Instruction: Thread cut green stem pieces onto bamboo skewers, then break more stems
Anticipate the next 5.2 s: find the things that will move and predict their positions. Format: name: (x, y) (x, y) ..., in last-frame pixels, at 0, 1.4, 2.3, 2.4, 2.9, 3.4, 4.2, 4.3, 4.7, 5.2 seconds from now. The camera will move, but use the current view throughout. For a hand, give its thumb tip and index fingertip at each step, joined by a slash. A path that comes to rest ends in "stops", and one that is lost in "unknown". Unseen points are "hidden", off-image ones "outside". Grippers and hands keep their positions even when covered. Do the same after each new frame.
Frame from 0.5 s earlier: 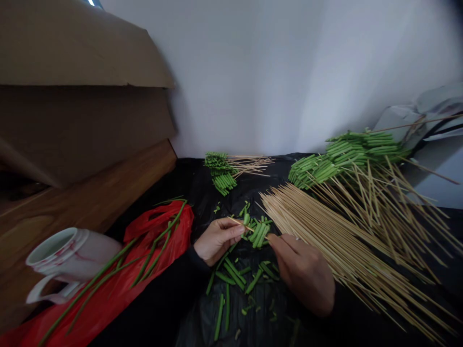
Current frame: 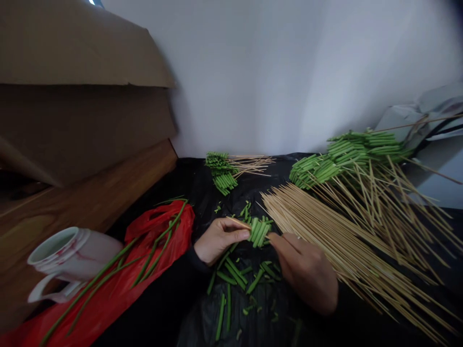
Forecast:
bamboo skewer with green stem pieces: (260, 233) (265, 227) (263, 230) (263, 230) (263, 231) (264, 230) (263, 231) (263, 231) (259, 236) (274, 216)
cut green stem piece: (253, 229) (259, 223) (258, 226) (258, 226) (258, 227) (258, 226) (257, 229) (257, 229) (254, 233) (270, 213)
cut green stem piece: hidden (229, 213) (231, 211) (231, 211) (232, 212) (233, 214) (235, 215) (235, 215) (251, 231) (267, 211)
left hand: (252, 234)/(250, 230) (231, 215)/(232, 209) (232, 217)/(230, 209) (232, 217)/(231, 209) (232, 218)/(229, 210) (233, 215)/(234, 210) (235, 220)/(235, 218) (236, 220)/(236, 218) (252, 233)/(252, 233) (254, 238)/(260, 231)
right hand: (280, 247)/(269, 241) (284, 241)/(273, 234) (282, 244)/(271, 236) (283, 244)/(271, 236) (283, 245)/(272, 237) (283, 244)/(271, 236) (282, 246)/(271, 239) (283, 246)/(271, 239) (279, 248)/(267, 244) (293, 231)/(282, 225)

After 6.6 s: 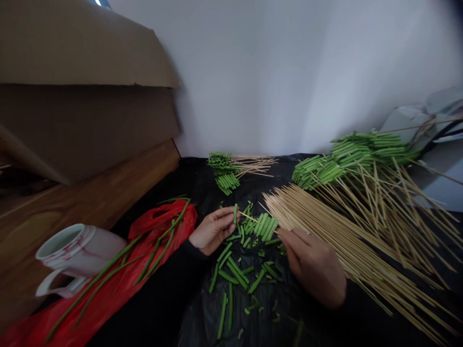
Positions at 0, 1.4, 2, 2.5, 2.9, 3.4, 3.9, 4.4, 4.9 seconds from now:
bamboo skewer with green stem pieces: (267, 227) (266, 230) (266, 229) (265, 231) (265, 232) (265, 232) (265, 232) (265, 230) (279, 212)
cut green stem piece: (262, 224) (261, 227) (261, 226) (260, 228) (260, 229) (260, 229) (260, 229) (261, 227) (276, 209)
cut green stem piece: (258, 223) (258, 225) (258, 224) (257, 226) (256, 227) (257, 227) (257, 227) (257, 225) (273, 207)
cut green stem piece: (235, 214) (238, 214) (238, 211) (238, 213) (239, 214) (239, 214) (243, 217) (253, 222) (269, 205)
left hand: (235, 217)/(237, 209) (239, 219)/(237, 212) (238, 216)/(238, 212) (238, 218)/(239, 216) (240, 219)/(242, 216) (241, 219)/(243, 219) (245, 222)/(246, 223) (255, 230)/(256, 230) (275, 242)/(274, 241)
right hand: (285, 241)/(276, 236) (285, 244)/(275, 241) (285, 243)/(275, 238) (285, 245)/(275, 240) (285, 246)/(274, 241) (285, 245)/(274, 240) (284, 246)/(274, 244) (285, 241)/(275, 239) (297, 225)/(290, 224)

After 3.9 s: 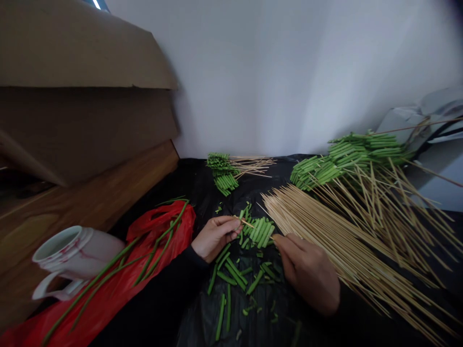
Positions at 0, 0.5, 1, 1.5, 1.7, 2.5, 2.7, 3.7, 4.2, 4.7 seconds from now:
bamboo skewer with green stem pieces: (263, 233) (263, 231) (277, 213) (277, 214) (269, 221) (264, 229) stops
cut green stem piece: (258, 230) (259, 228) (274, 210) (273, 211) (264, 219) (260, 226) stops
cut green stem piece: (255, 228) (255, 226) (271, 208) (270, 208) (261, 217) (256, 224) stops
cut green stem piece: (241, 218) (251, 223) (266, 206) (265, 205) (256, 215) (251, 222) (251, 222) (250, 225) (250, 228) (250, 224)
cut green stem piece: hidden hidden hidden (257, 226) (237, 214) (233, 214) (233, 214) (233, 217) stops
left hand: (243, 223)/(244, 224) (253, 231)/(254, 231) (273, 243)/(272, 242) (258, 230)/(258, 228) (239, 220)/(240, 216) (234, 216)/(239, 211) (235, 217)/(239, 211) (235, 217)/(237, 215) (238, 221)/(241, 220) (238, 219)/(240, 216)
right hand: (281, 247)/(272, 244) (283, 242)/(273, 239) (294, 225)/(288, 225) (293, 228)/(286, 223) (288, 235)/(278, 231) (283, 244)/(273, 238) (283, 244)/(273, 239) (281, 246)/(273, 244) stops

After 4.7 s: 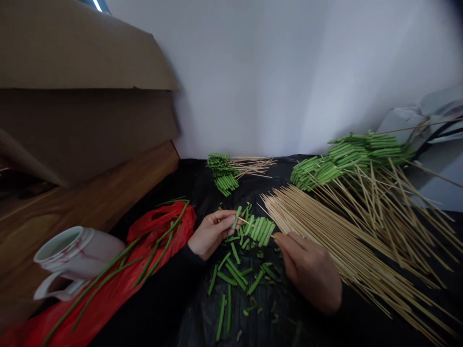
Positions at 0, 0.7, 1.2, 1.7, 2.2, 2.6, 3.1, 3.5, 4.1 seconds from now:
cut green stem piece: (237, 218) (247, 230) (247, 228) (249, 226) (249, 226) (248, 229) stops
cut green stem piece: hidden hidden hidden (231, 213) (232, 211) (235, 212) (236, 212) (241, 216) (246, 225)
left hand: (238, 219)/(240, 216) (249, 229)/(248, 230) (246, 227)/(247, 226) (235, 214)/(234, 214) (234, 216)/(234, 209) (237, 220)/(235, 213) (237, 220)/(234, 220) (241, 225)/(239, 224) (250, 232)/(247, 232)
right hand: (283, 246)/(272, 243) (281, 248)/(272, 248) (282, 247)/(272, 245) (283, 245)/(273, 243) (283, 246)/(273, 242) (281, 247)/(273, 245) (282, 247)/(272, 244) (281, 248)/(272, 248) (277, 249)/(272, 253)

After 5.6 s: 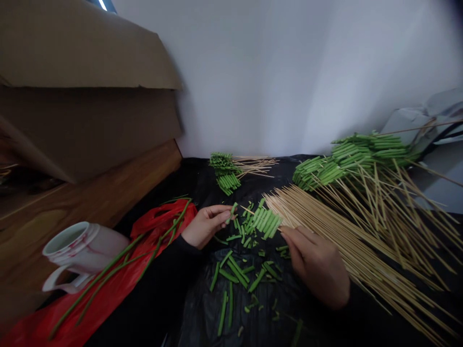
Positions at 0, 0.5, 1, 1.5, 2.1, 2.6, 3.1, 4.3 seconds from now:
bamboo skewer with green stem pieces: (268, 223) (264, 227) (263, 228) (262, 230) (259, 235) (270, 220) (268, 222) (275, 213)
cut green stem piece: (265, 221) (261, 226) (261, 227) (260, 229) (257, 234) (268, 219) (266, 221) (273, 212)
cut green stem piece: (262, 219) (258, 224) (257, 225) (256, 227) (254, 232) (266, 217) (263, 219) (271, 209)
cut green stem piece: (259, 217) (255, 223) (254, 224) (253, 226) (251, 231) (263, 215) (260, 218) (268, 207)
cut green stem piece: (256, 216) (251, 222) (251, 224) (250, 225) (248, 230) (260, 213) (257, 216) (265, 205)
cut green stem piece: (255, 213) (250, 218) (249, 220) (249, 221) (247, 226) (257, 211) (255, 214) (263, 203)
cut green stem piece: (231, 213) (233, 213) (235, 215) (237, 216) (244, 228) (254, 212) (252, 215) (260, 205)
left hand: (234, 214)/(235, 210) (235, 215)/(236, 211) (237, 217)/(237, 214) (238, 219)/(238, 214) (247, 230)/(245, 229) (245, 268)/(242, 261) (247, 273)/(246, 267) (243, 227)/(244, 222)
right hand: (287, 238)/(278, 232) (287, 243)/(275, 237) (285, 245)/(275, 240) (283, 246)/(273, 241) (280, 249)/(273, 250) (292, 236)/(283, 232) (290, 239)/(280, 236) (294, 230)/(287, 226)

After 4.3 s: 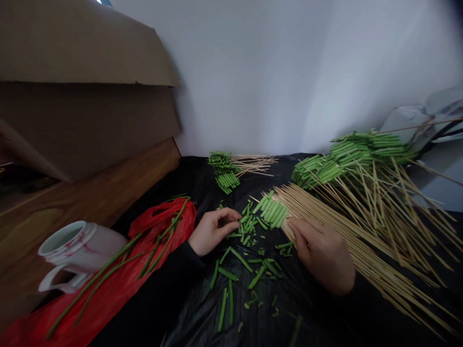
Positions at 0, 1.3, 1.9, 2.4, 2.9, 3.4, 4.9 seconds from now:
bamboo skewer with green stem pieces: (274, 211) (261, 225) (260, 227) (259, 229) (259, 229) (257, 231) (276, 206)
cut green stem piece: (273, 210) (259, 224) (258, 226) (258, 228) (257, 228) (257, 231) (276, 206)
cut green stem piece: (270, 207) (256, 223) (255, 224) (254, 226) (254, 226) (253, 229) (272, 204)
cut green stem piece: (267, 205) (252, 221) (251, 223) (250, 224) (251, 225) (250, 227) (269, 202)
cut green stem piece: (264, 203) (249, 220) (248, 222) (248, 223) (248, 223) (247, 226) (266, 200)
cut green stem piece: (262, 201) (246, 218) (246, 220) (245, 222) (246, 221) (244, 224) (263, 199)
cut green stem piece: (259, 203) (244, 219) (244, 221) (243, 223) (244, 222) (242, 224) (260, 199)
cut green stem piece: (241, 221) (230, 215) (233, 213) (236, 216) (238, 217) (239, 225) (257, 200)
left hand: (243, 225)/(243, 220) (233, 213)/(234, 208) (234, 215)/(234, 210) (238, 218)/(238, 214) (239, 218)/(240, 217) (244, 224)/(243, 226) (244, 229)/(247, 226)
right hand: (293, 228)/(286, 224) (285, 243)/(274, 235) (285, 244)/(273, 238) (285, 246)/(274, 244) (284, 246)/(274, 244) (284, 247)/(272, 244) (297, 225)/(291, 221)

